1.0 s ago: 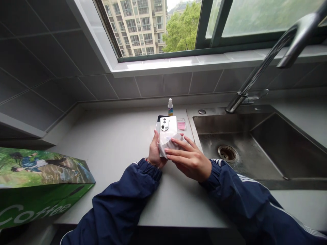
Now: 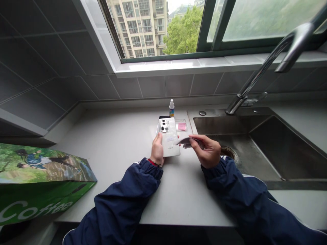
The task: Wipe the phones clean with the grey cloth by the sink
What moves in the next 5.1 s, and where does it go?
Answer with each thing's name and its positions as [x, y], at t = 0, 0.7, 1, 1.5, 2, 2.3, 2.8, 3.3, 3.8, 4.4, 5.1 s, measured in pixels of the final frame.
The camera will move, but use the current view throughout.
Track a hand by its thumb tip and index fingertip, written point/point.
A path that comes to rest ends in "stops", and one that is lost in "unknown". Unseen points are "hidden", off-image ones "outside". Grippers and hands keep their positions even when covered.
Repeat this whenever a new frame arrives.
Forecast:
white smartphone: [170, 137] [175, 139] [176, 141] [175, 143] [169, 140] [166, 139] [172, 143] [177, 148] stops
grey cleaning cloth: [186, 142] [191, 137] [191, 136] [189, 137] [188, 137] [188, 137] [188, 136] [197, 138] [197, 132] [185, 132] [180, 134]
left hand: [161, 132]/[170, 130] [168, 134]/[176, 132] [169, 134]/[177, 134] [170, 135]/[173, 135] unknown
right hand: [190, 140]/[189, 137] [197, 133]/[196, 130] [197, 132]/[195, 129] [195, 133]/[193, 131] [194, 133]/[192, 131] [193, 134]/[191, 132] [192, 134]/[191, 133] [200, 128]/[199, 129] [199, 128]/[199, 124] [190, 136]/[185, 131] [187, 139]/[181, 139]

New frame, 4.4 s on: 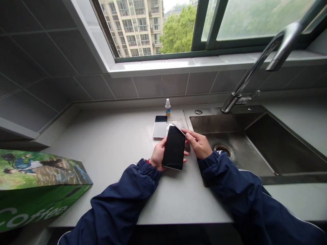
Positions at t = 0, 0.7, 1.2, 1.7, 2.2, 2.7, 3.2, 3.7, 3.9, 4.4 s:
grey cleaning cloth: [181, 131] [176, 133] [177, 133] [180, 130] [180, 133] [179, 138] [180, 134] [179, 135] [184, 136] [177, 137]
right hand: [186, 135]/[181, 130] [183, 138]/[177, 138] [183, 138]/[178, 137] [187, 133]/[181, 129] [188, 133]/[180, 133] [186, 134]/[179, 137] [186, 134]/[179, 134] [182, 139]/[176, 138] [186, 134]/[180, 134] [179, 144]/[173, 142]

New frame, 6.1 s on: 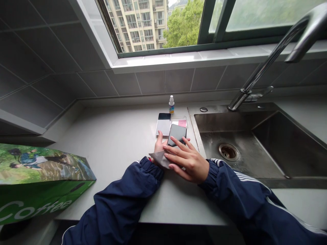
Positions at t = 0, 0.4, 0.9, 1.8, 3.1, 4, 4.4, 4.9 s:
white smartphone: [175, 142] [178, 149] [180, 151] [179, 152] [179, 150] [176, 141] [173, 140] [172, 140]
grey cleaning cloth: [162, 159] [172, 144] [183, 134] [185, 135] [182, 136] [171, 145] [168, 145] [167, 142]
left hand: [161, 130]/[186, 137] [165, 131]/[186, 131] [170, 133]/[190, 137] [168, 133]/[189, 135] [165, 132]/[188, 134] [156, 131]/[186, 136] stops
right hand: [172, 165]/[164, 157] [177, 151]/[173, 142] [185, 142]/[181, 129] [181, 147]/[175, 134] [183, 149]/[173, 138] [174, 164]/[163, 152] [174, 168]/[161, 157] [174, 165]/[162, 155]

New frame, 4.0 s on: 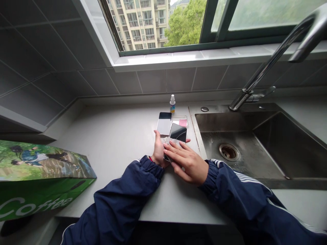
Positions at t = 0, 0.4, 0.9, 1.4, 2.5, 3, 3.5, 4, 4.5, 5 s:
white smartphone: [176, 140] [173, 139] [173, 139] [178, 142] [173, 138] [174, 137] [180, 149] [178, 147] [178, 146] [181, 149]
grey cleaning cloth: [171, 144] [169, 144] [167, 142] [175, 143] [173, 147] [171, 146] [180, 140] [185, 138] [185, 138] [182, 140]
left hand: [156, 130]/[186, 136] [154, 129]/[183, 135] [155, 129]/[181, 133] [161, 130]/[184, 130] [160, 128]/[185, 132] [157, 128]/[183, 130] [165, 130]/[185, 130] [165, 130]/[181, 128] [168, 130]/[183, 127] [174, 135]/[184, 128]
right hand: [175, 163]/[164, 151] [174, 167]/[162, 156] [175, 164]/[162, 154] [176, 155]/[170, 138] [170, 171]/[163, 154] [172, 172]/[164, 156] [176, 155]/[174, 134] [180, 148]/[181, 127] [179, 150]/[182, 126] [175, 159]/[178, 130]

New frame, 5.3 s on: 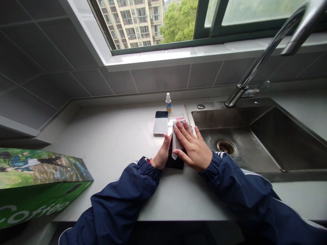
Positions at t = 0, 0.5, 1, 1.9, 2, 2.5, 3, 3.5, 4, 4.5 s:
white smartphone: [177, 148] [173, 142] [176, 140] [170, 140] [172, 144] [178, 143] [178, 151] [173, 139] [168, 139] [172, 146]
grey cleaning cloth: [178, 138] [181, 136] [172, 144] [177, 136] [179, 134] [174, 143] [178, 140] [169, 152] [165, 152] [177, 139]
left hand: [167, 131]/[178, 124] [162, 129]/[177, 123] [159, 130]/[180, 128] [154, 128]/[174, 123] [158, 129]/[177, 124] [163, 131]/[181, 127] [164, 132]/[183, 130] [153, 128]/[181, 131] [149, 127]/[176, 128] [156, 127]/[180, 127]
right hand: [173, 151]/[175, 126] [176, 146]/[181, 122] [166, 166]/[165, 138] [171, 153]/[172, 132] [171, 151]/[174, 129] [167, 163]/[167, 135] [171, 153]/[172, 130] [163, 179]/[160, 149] [165, 189]/[157, 158] [174, 152]/[170, 134]

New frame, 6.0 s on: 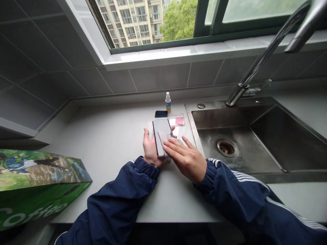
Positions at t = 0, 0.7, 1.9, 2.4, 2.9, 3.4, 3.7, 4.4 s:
white smartphone: [163, 137] [166, 127] [172, 122] [164, 128] [161, 133] [163, 135] [167, 137] [171, 142]
grey cleaning cloth: [166, 142] [179, 139] [182, 141] [175, 151] [178, 161] [183, 173] [189, 139] [183, 136]
left hand: [147, 128]/[170, 125] [164, 128]/[160, 118] [159, 125]/[163, 123] [148, 123]/[171, 121] [143, 124]/[171, 123] [148, 124]/[175, 127] [152, 125]/[179, 132] [159, 128]/[185, 137]
right hand: [174, 154]/[163, 148] [183, 143]/[178, 133] [185, 134]/[183, 133] [176, 143]/[174, 143] unknown

